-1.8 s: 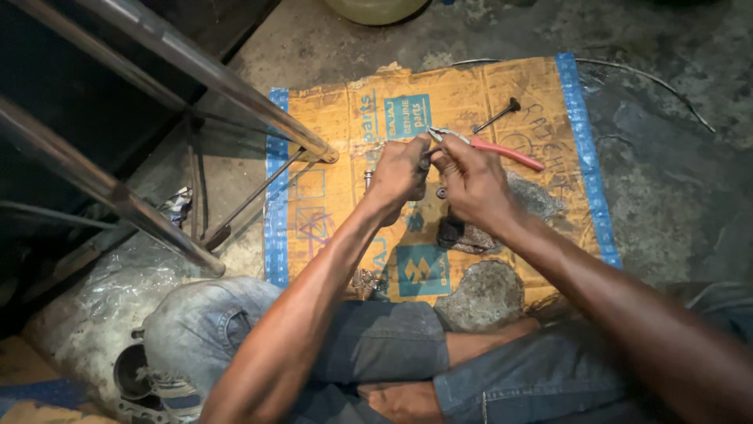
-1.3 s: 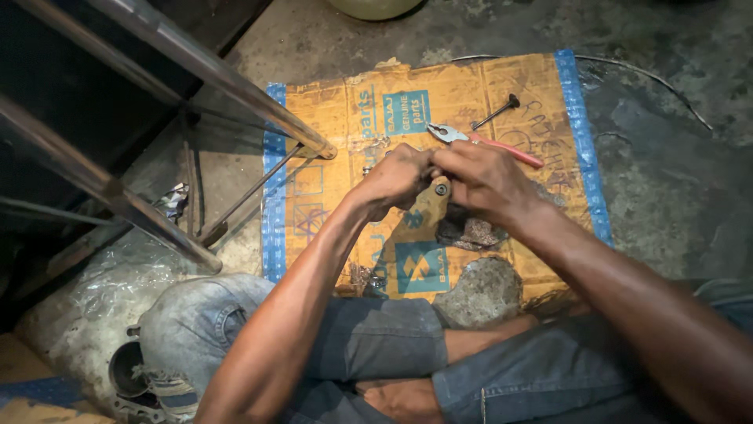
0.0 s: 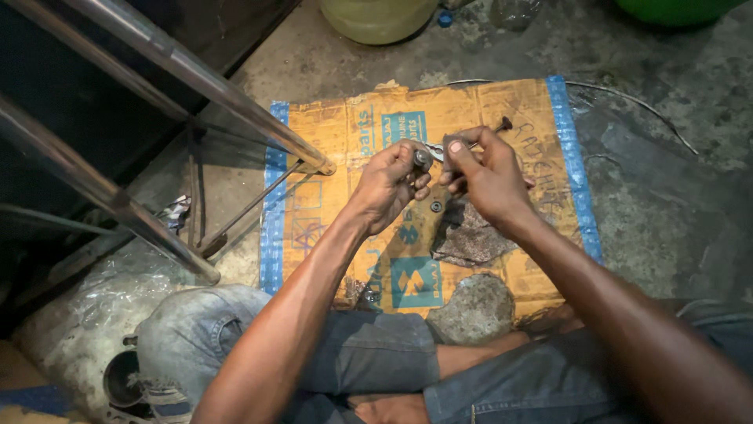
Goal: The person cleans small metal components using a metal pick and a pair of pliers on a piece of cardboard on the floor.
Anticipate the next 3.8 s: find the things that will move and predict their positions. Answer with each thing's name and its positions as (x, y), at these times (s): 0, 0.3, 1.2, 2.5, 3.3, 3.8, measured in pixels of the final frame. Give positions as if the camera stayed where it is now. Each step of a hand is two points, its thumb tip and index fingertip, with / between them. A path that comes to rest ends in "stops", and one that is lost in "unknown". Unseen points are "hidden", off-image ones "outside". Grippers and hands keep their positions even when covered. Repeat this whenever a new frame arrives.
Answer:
engine valve with round metal head: (421, 157) (431, 162) (429, 170) (423, 165) (422, 159) (427, 159)
small grey piece of sandpaper: (452, 146) (446, 154) (444, 154) (437, 152) (432, 152) (443, 143)
left hand: (407, 142)/(421, 157) (421, 157)/(433, 154) (427, 167)/(427, 172) (420, 161)/(423, 167) (416, 155)/(422, 161) (415, 151)/(434, 158)
right hand: (453, 144)/(451, 145) (447, 146)/(445, 148) (440, 151)/(442, 156) (435, 152)/(438, 158) (431, 151)/(436, 160) (444, 139)/(441, 145)

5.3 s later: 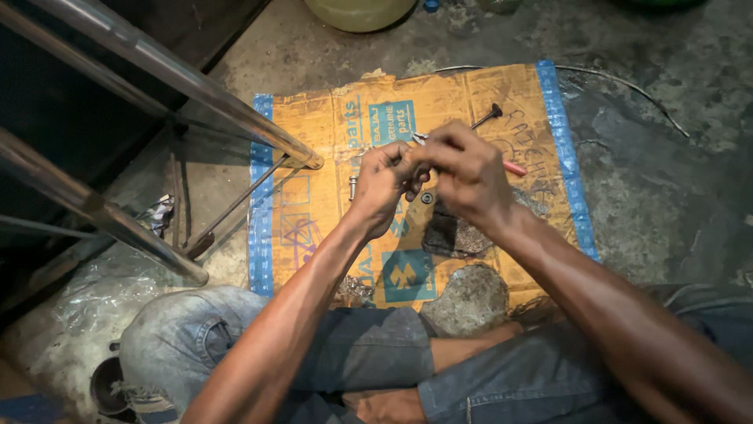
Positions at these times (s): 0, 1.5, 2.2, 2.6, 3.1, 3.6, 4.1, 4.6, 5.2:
engine valve with round metal head: (416, 170) (419, 172) (419, 174) (411, 160) (410, 160) (409, 159) (411, 161) (362, 188) hidden
small grey piece of sandpaper: hidden hidden hidden (468, 128) (430, 139) (432, 146) (421, 156) (458, 158) (452, 167)
left hand: (418, 149)/(421, 167) (414, 160)/(416, 170) (416, 162)/(415, 170) (402, 147)/(404, 152) (402, 152)/(400, 155) (402, 152)/(399, 153) (402, 153)/(398, 152) (356, 171)/(358, 170) (379, 184)/(382, 171)
right hand: (449, 154)/(420, 148) (449, 157)/(421, 156) (445, 155)/(418, 158) (458, 127)/(449, 122) (438, 136)/(428, 131) (437, 145)/(422, 137) (436, 140)/(426, 138) (457, 163)/(452, 152) (458, 181)/(447, 170)

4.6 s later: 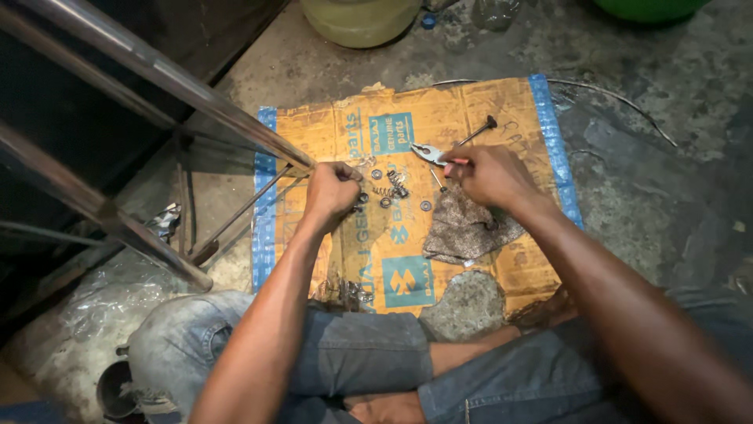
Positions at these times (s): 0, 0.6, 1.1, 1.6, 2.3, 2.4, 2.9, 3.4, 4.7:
small grey piece of sandpaper: (453, 167) (448, 177) (433, 143) (407, 161) (439, 128) (430, 135) (404, 154) hidden (423, 139)
small metal coil spring: (384, 191) (385, 189) (394, 163) (395, 159) (402, 156) (405, 153) (399, 157) (401, 166) (403, 148)
left hand: (355, 180)/(357, 179) (377, 193)/(381, 180) (389, 158)/(392, 142) (388, 149)/(399, 148) (388, 149)/(398, 144) (390, 148)/(401, 141) (399, 152)/(402, 149) (399, 154)/(400, 153) (390, 141)/(399, 131)
right hand: (452, 173)/(448, 162) (454, 190)/(443, 179) (437, 148)/(430, 136) (413, 183)/(404, 165) (437, 130)/(433, 121) (434, 132)/(428, 129) (411, 165)/(406, 136) (414, 213)/(412, 132) (429, 146)/(425, 126)

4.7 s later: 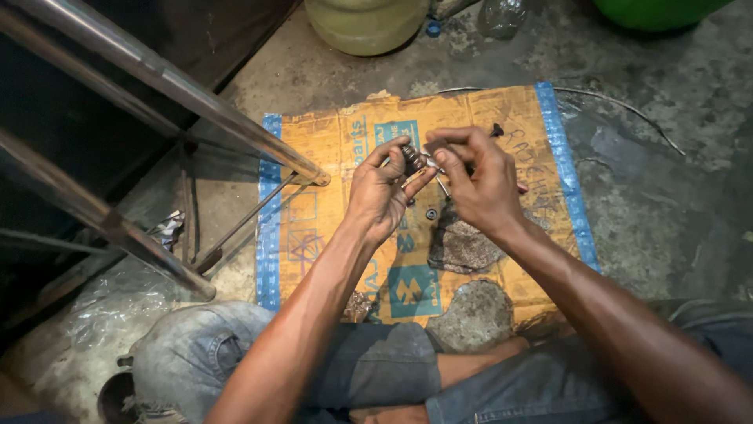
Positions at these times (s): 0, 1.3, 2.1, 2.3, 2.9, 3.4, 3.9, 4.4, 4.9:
small grey piece of sandpaper: (434, 148) hidden (430, 160) (434, 155) (416, 164) (414, 168) (412, 171) (420, 157) (415, 160)
left hand: (399, 150)/(408, 140) (406, 159)/(413, 154) (402, 155)/(409, 146) (402, 155)/(412, 142) (405, 161)/(408, 142) (406, 168)/(407, 148) (400, 160)/(402, 141) (406, 155)/(412, 139) (406, 167)/(406, 150)
right hand: (440, 155)/(436, 136) (426, 177)/(416, 152) (443, 168)/(432, 146) (442, 158)/(438, 143) (446, 182)/(412, 173) (452, 182)/(417, 166) (451, 187)/(419, 169) (434, 175)/(421, 157) (440, 176)/(408, 170)

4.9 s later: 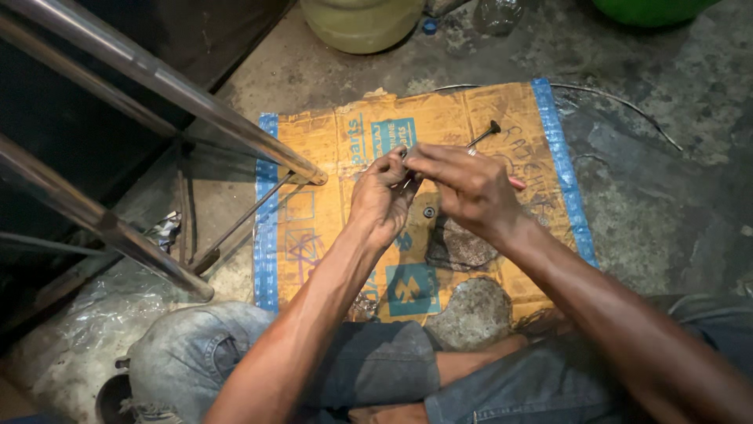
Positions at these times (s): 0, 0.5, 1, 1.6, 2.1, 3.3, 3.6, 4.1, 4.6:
small grey piece of sandpaper: (411, 158) (401, 172) (409, 165) (419, 157) (404, 167) (412, 159) (407, 173) (421, 156) (424, 157)
left hand: (402, 165)/(402, 148) (404, 161)/(407, 146) (395, 151)/(403, 141) (399, 160)/(406, 145) (404, 168)/(403, 150) (391, 150)/(400, 141) stops
right hand: (436, 174)/(404, 169) (444, 175)/(403, 163) (451, 149)/(439, 135) (435, 183)/(411, 167) (437, 180)/(409, 169) (434, 186)/(406, 174) (441, 184)/(412, 176) (438, 188)/(412, 177) (439, 170)/(424, 155)

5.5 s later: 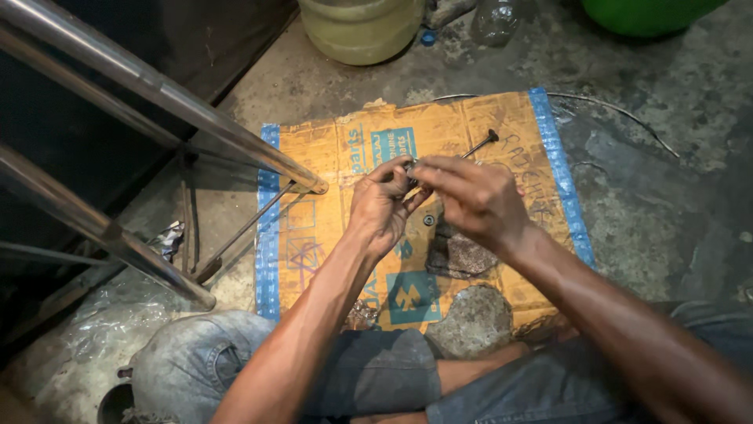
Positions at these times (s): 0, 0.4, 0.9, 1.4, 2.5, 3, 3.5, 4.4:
small grey piece of sandpaper: (413, 170) (421, 164) (399, 192) (430, 171) hidden hidden hidden hidden
small metal coil spring: (411, 175) (407, 167) (402, 169) (418, 168) (426, 184) (426, 196) (427, 198) (429, 202)
left hand: (404, 176)/(407, 156) (401, 171)/(402, 152) (398, 171)/(401, 157) (405, 166)/(408, 164) (420, 175)/(423, 169) (424, 187)/(418, 189) (417, 174)/(415, 194) (420, 182)/(416, 195)
right hand: (438, 189)/(415, 176) (440, 182)/(425, 171) (435, 198)/(409, 189) (436, 168)/(429, 163) (428, 196)/(416, 138) (430, 198)/(422, 144) (436, 211)/(406, 160) (427, 196)/(410, 154)

